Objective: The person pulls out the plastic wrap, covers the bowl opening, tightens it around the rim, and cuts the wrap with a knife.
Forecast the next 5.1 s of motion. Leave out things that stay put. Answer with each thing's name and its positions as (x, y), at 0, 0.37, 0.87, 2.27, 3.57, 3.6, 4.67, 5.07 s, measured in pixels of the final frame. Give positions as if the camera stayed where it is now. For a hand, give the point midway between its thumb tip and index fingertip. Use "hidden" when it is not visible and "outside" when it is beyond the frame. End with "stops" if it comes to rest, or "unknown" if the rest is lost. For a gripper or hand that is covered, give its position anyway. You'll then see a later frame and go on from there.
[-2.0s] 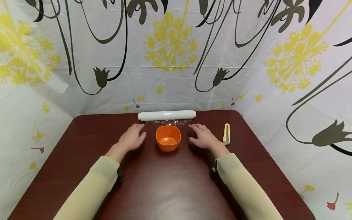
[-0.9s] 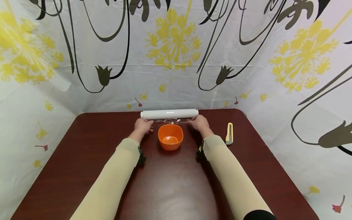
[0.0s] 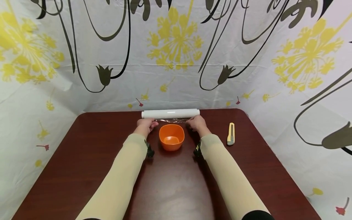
right hand: (190, 123) (191, 123) (190, 123) (189, 120) (192, 122) (193, 122) (193, 115) (194, 113)

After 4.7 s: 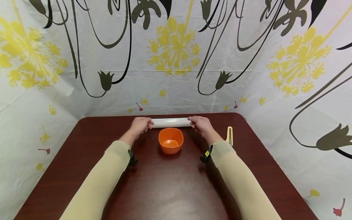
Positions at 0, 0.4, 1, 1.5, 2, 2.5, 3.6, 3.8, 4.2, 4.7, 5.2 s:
left hand: (155, 121) (154, 120) (152, 116) (152, 115) (151, 114) (149, 112) (149, 118) (149, 121) (149, 125) (148, 131) (149, 138)
right hand: (192, 118) (192, 116) (193, 112) (193, 111) (194, 110) (195, 110) (199, 116) (199, 120) (201, 124) (201, 129) (202, 136)

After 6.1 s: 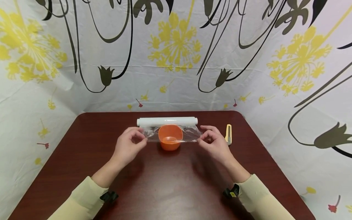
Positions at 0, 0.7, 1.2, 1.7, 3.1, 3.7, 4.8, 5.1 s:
left hand: (149, 140) (148, 143) (148, 146) (148, 146) (150, 153) (155, 151) (159, 143) (159, 143)
right hand: (202, 141) (202, 144) (201, 148) (203, 147) (196, 155) (191, 152) (187, 142) (185, 141)

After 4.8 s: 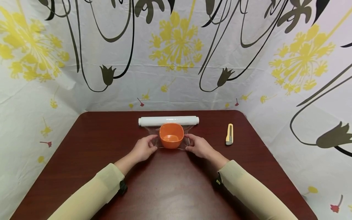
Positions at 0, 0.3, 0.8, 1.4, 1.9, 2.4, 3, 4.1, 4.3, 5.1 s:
left hand: (160, 142) (161, 142) (161, 140) (163, 138) (161, 138) (161, 137) (162, 137) (162, 133) (162, 133) (162, 136)

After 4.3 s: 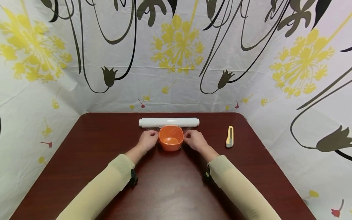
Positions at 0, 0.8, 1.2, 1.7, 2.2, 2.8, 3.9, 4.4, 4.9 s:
left hand: (162, 134) (162, 137) (166, 141) (169, 141) stops
right hand: (187, 139) (184, 144) (184, 144) (182, 147) (180, 149) (180, 148) (190, 138) (195, 121) (193, 125)

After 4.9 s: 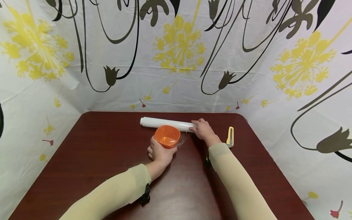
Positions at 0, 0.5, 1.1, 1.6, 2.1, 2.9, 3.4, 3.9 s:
white roll of plastic wrap: (170, 124) (175, 123) (186, 127) (194, 132) (196, 139) stops
left hand: (170, 141) (168, 142) (167, 139) (167, 137) stops
right hand: (194, 125) (199, 129) (206, 140) (208, 148) (206, 156) (205, 157) (205, 157) (206, 153)

